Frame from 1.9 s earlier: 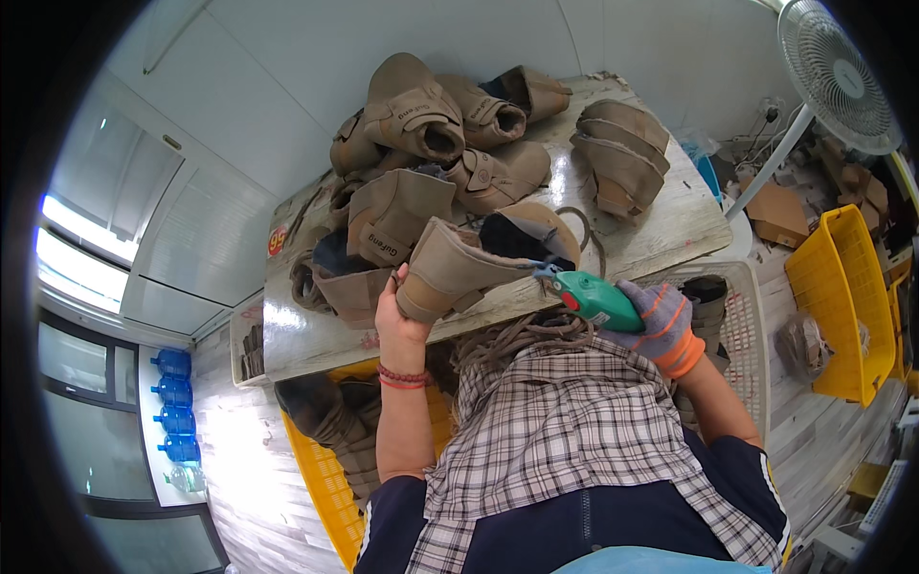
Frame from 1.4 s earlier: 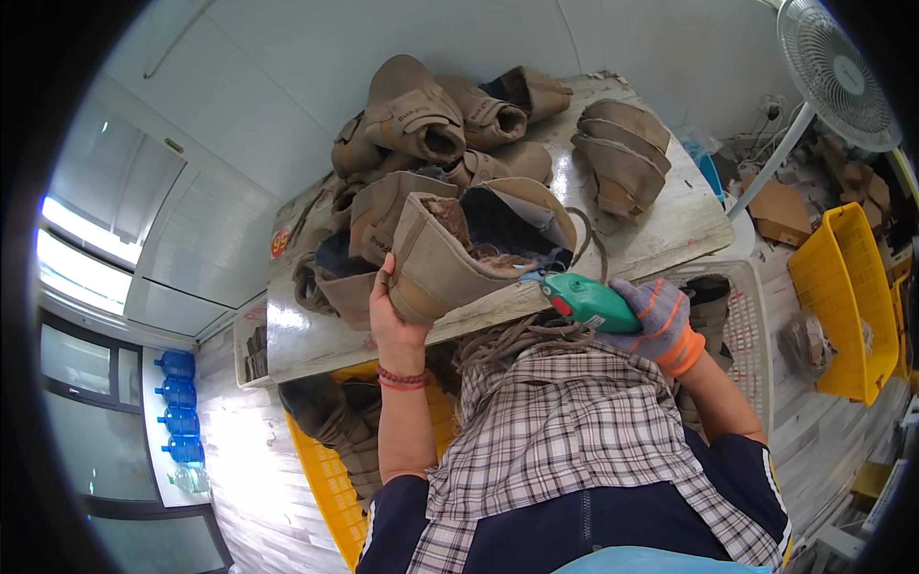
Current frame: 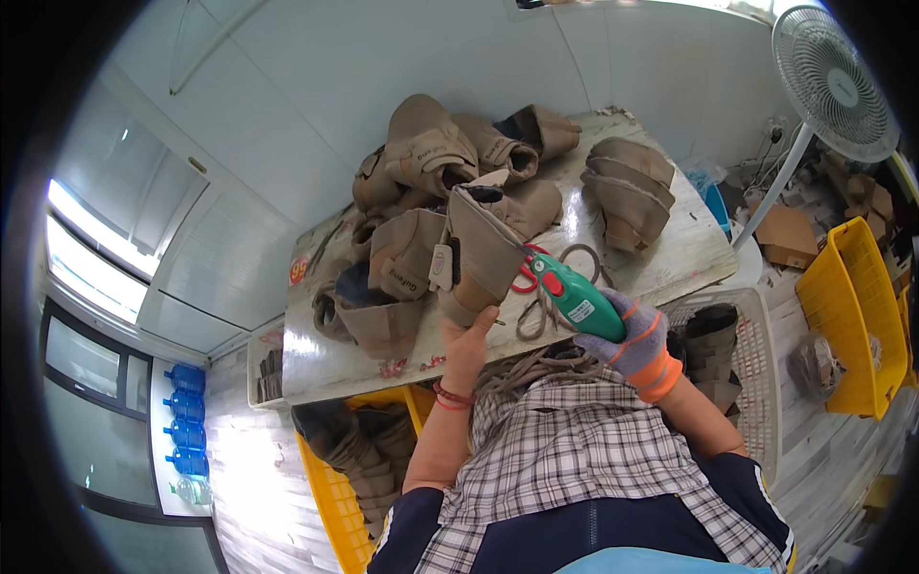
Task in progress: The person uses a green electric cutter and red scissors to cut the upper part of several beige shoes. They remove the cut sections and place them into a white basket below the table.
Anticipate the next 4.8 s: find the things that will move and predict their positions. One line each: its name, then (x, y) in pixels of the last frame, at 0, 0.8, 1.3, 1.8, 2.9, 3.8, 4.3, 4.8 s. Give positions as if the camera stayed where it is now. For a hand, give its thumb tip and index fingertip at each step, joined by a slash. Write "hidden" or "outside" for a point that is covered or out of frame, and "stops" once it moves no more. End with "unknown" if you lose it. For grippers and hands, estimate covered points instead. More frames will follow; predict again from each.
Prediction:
green electric cutter: (574, 297) (590, 277) (674, 264) (720, 283) (624, 288) (577, 321) (568, 289) (572, 266)
beige shoe upper: (481, 251) (483, 252) (491, 129) (537, 144) (552, 207) stops
beige shoe upper: (629, 220) (629, 220) (629, 220) (629, 220) (472, 231) (425, 260) (406, 237) (422, 211)
left hand: (491, 308)/(485, 283) (508, 329)/(519, 310) (474, 173)/(470, 148) (525, 211)/(520, 196) (393, 212)/(422, 200) (369, 261)/(384, 229) (412, 298)/(406, 252) (472, 306)/(476, 281)
right hand: (579, 340)/(595, 295) (594, 313)/(606, 293) (668, 294)/(674, 288) (710, 309)/(713, 308) (624, 326)/(646, 283) (582, 368)/(601, 307) (570, 349)/(586, 286) (574, 319)/(589, 270)

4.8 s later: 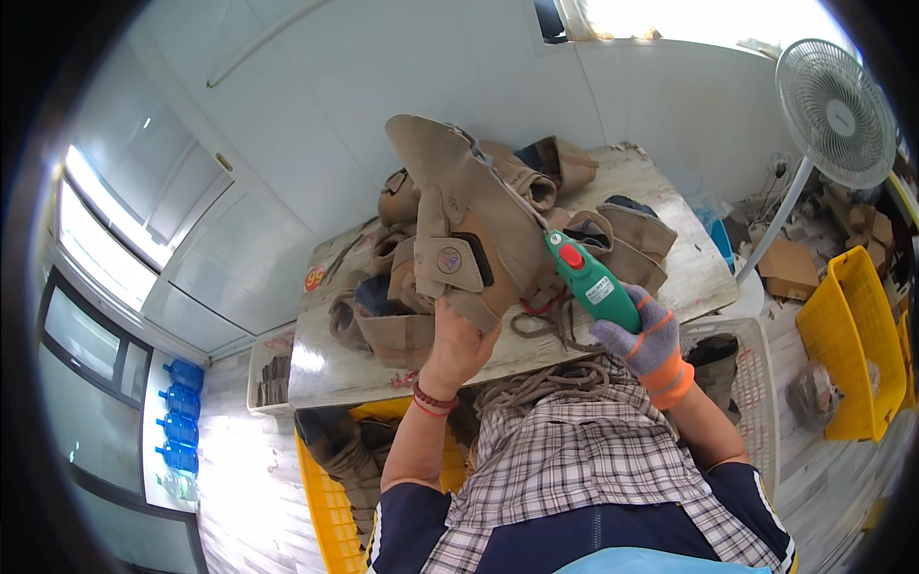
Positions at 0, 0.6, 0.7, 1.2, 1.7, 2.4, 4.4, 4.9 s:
green electric cutter: (592, 283) (620, 253) (616, 266) (635, 298) (709, 291) (715, 307) (631, 281) (633, 277)
beige shoe upper: (467, 222) (524, 253) (501, 253) (372, 232) (356, 282) stops
beige shoe upper: (636, 267) (636, 267) (636, 267) (636, 267) (636, 267) (618, 242) (555, 214) (539, 204)
left hand: (498, 316)/(504, 292) (519, 349)/(531, 325) (514, 340)/(520, 318) (408, 290)/(395, 279) (508, 297)/(511, 294) (573, 219)/(589, 213) (526, 239)/(525, 205) (546, 274)/(548, 256)
right hand: (592, 330)/(606, 287) (617, 295)/(624, 276) (616, 310)/(627, 285) (630, 334)/(644, 305) (698, 326)/(706, 313) (703, 338)/(714, 323) (624, 320)/(648, 279) (624, 317)/(650, 277)

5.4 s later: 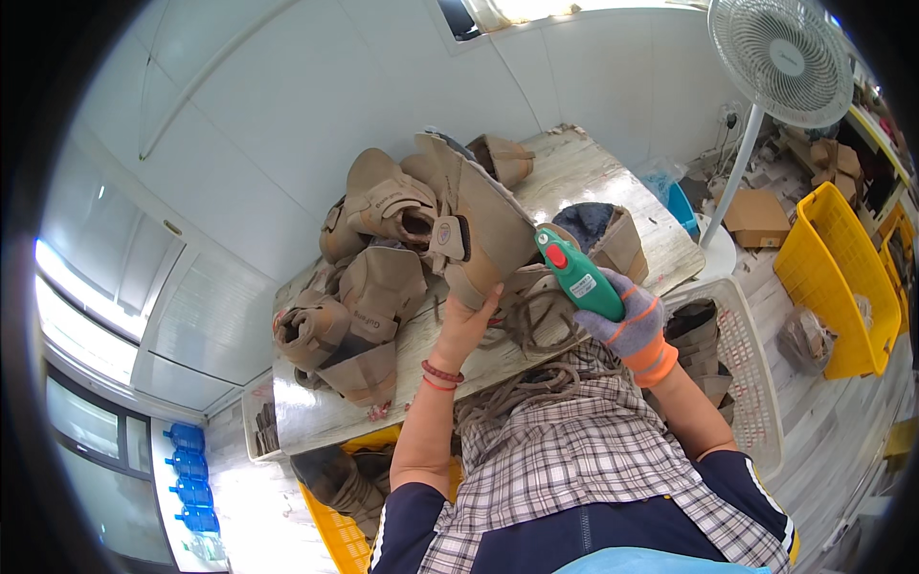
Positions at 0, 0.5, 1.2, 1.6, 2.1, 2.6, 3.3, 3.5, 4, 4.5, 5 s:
green electric cutter: (577, 276) (586, 255) (687, 221) (719, 257) (725, 270) (741, 284) (733, 287) (722, 276) (606, 279) (571, 291) (560, 281)
beige shoe upper: (478, 218) (493, 222) (491, 168) (526, 197) stops
beige shoe upper: (603, 238) (603, 238) (603, 238) (603, 238) (603, 238) (640, 279) (603, 255) (593, 232) (457, 236) (442, 244) (447, 226)
left hand: (497, 291)/(498, 276) (501, 306)/(521, 280) (479, 217)/(476, 197) (557, 262)/(566, 251) (592, 287)/(614, 293) (596, 306)/(596, 296) (597, 276)/(580, 291) (563, 221)/(575, 222) (379, 226)/(402, 213) (383, 236)/(402, 223) (401, 241)/(412, 211)
right hand: (575, 317)/(596, 272) (585, 297)/(596, 269) (677, 256)/(682, 242) (706, 285)/(708, 282) (715, 300)/(716, 300) (732, 310)/(731, 314) (723, 314)/(724, 312) (710, 307)/(715, 302) (614, 317)/(637, 269) (588, 327)/(603, 274) (572, 320)/(588, 264)

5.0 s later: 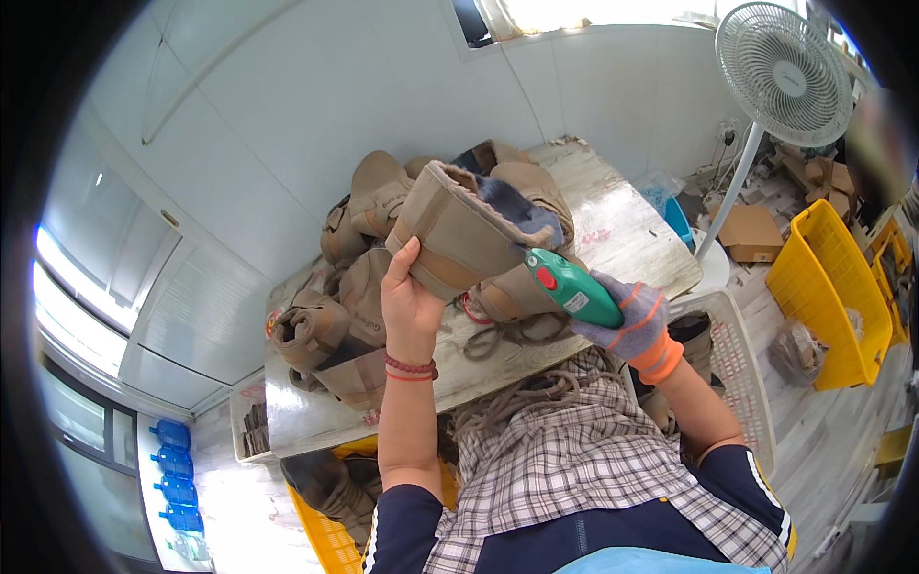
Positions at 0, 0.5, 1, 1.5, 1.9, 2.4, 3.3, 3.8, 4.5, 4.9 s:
green electric cutter: (573, 288) (566, 269) (571, 252) (605, 221) (634, 244) (610, 262) stops
red-handled scissors: (472, 309) (472, 309) (472, 309) (472, 309) (472, 309) (472, 309) (472, 309) (472, 309) (539, 328) (492, 383)
beige shoe upper: (510, 296) (510, 296) (510, 296) (510, 296) (510, 296) (504, 289) (486, 332) (487, 195) stops
beige shoe upper: (462, 230) (466, 224) (474, 218) (498, 244) (416, 274) (420, 351) (339, 405) (423, 431) (481, 414) (474, 424)
left hand: (413, 243)/(424, 214) (476, 278)/(471, 250) (485, 310)/(499, 286) (487, 330)/(499, 306) (406, 336)/(397, 312) (402, 405)/(387, 382) (302, 468)/(299, 448) (364, 456)/(369, 436) (409, 421)/(428, 418) (429, 450)/(442, 444)
right hand: (578, 327)/(596, 273) (566, 312)/(585, 263) (572, 291)/(581, 262) (603, 256)/(606, 247) (630, 258)/(652, 253) (517, 311)/(530, 304) (545, 328)/(529, 318) (506, 229)/(515, 224) (571, 342)/(576, 322) (519, 393)/(519, 371)

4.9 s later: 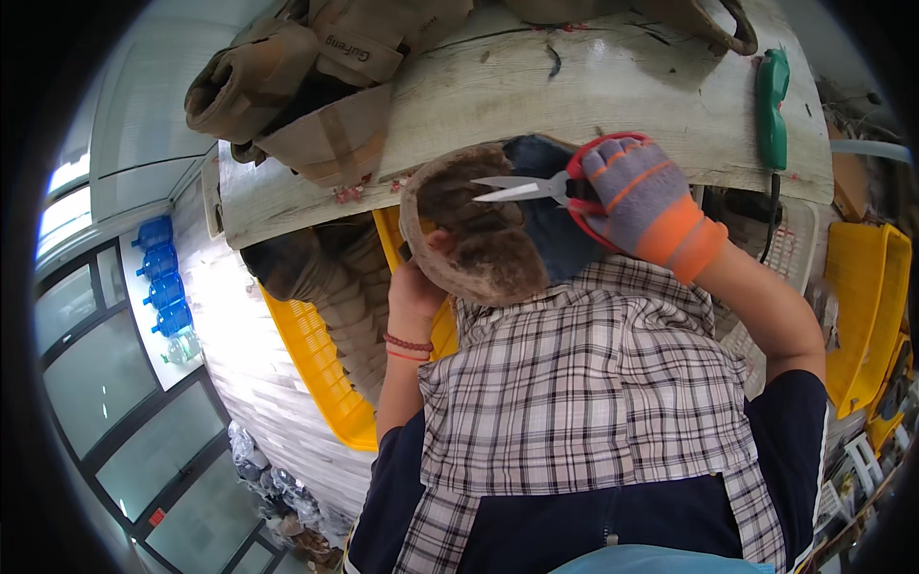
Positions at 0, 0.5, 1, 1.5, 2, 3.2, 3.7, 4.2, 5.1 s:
red-handled scissors: (560, 188) (564, 208) (586, 264) (586, 250) (597, 214) (624, 191) (547, 228) (509, 259) hidden
beige shoe upper: (495, 222) (499, 229) (514, 239) (511, 235) (534, 188) (619, 73) stops
beige shoe upper: (327, 135) (327, 135) (327, 135) (327, 135) (327, 135) (336, 198) (403, 247) (464, 244) (743, 303)
left hand: (418, 238)/(438, 231) (464, 277)/(457, 252) (471, 285)/(460, 244) (467, 275)/(455, 233) (470, 210)/(471, 174) (310, 261)/(313, 229) (348, 323)/(358, 289) (377, 297)/(392, 255) (408, 158)/(472, 149)
right hand: (580, 201)/(590, 168) (586, 226)/(593, 195) (610, 281)/(619, 250) (611, 268)/(622, 223) (606, 227)/(619, 192) (637, 201)/(648, 168) (587, 228)/(592, 190) (541, 258)/(550, 221) (729, 294)/(776, 192)

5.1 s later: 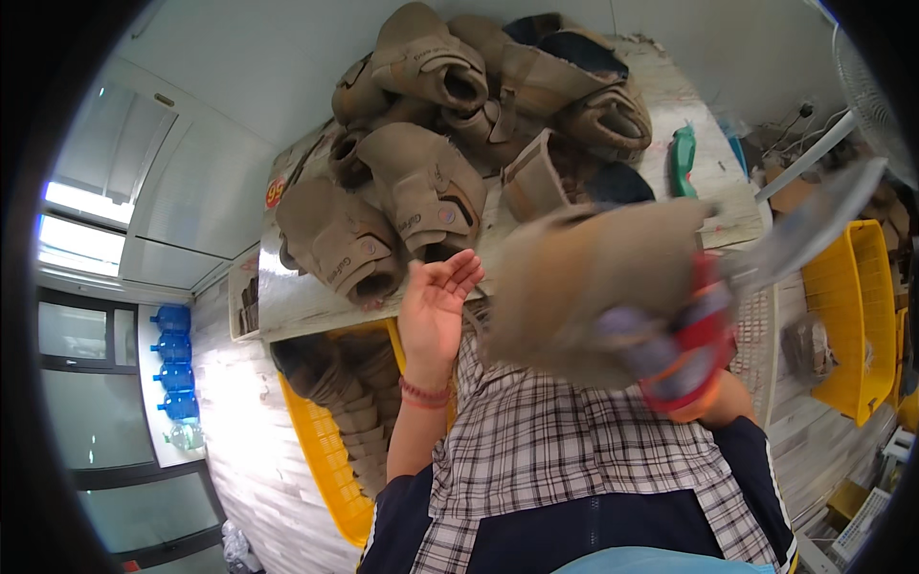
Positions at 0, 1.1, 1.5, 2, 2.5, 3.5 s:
red-handled scissors: (725, 280) (629, 175) (633, 186) (653, 205) (634, 243) (512, 320)
beige shoe upper: (339, 238) (339, 238) (313, 239) (273, 270) stops
beige shoe upper: (567, 179) (567, 179) (615, 220) stops
beige shoe upper: (596, 291) (555, 233) (550, 231) (548, 229) (532, 238) (490, 233)
beige shoe upper: (424, 187) (424, 187) (414, 177) (427, 166) (374, 205) (430, 308)
left hand: (419, 268)/(461, 262) (498, 257)/(473, 243) (431, 254)/(410, 245) (440, 234)/(430, 225) (345, 275)/(349, 253) (381, 385)/(394, 362)
right hand: (606, 300)/(625, 231) (594, 186)/(599, 179) (613, 185)/(609, 183) (636, 199)/(630, 199) (607, 272)/(624, 229) (545, 321)/(538, 293)

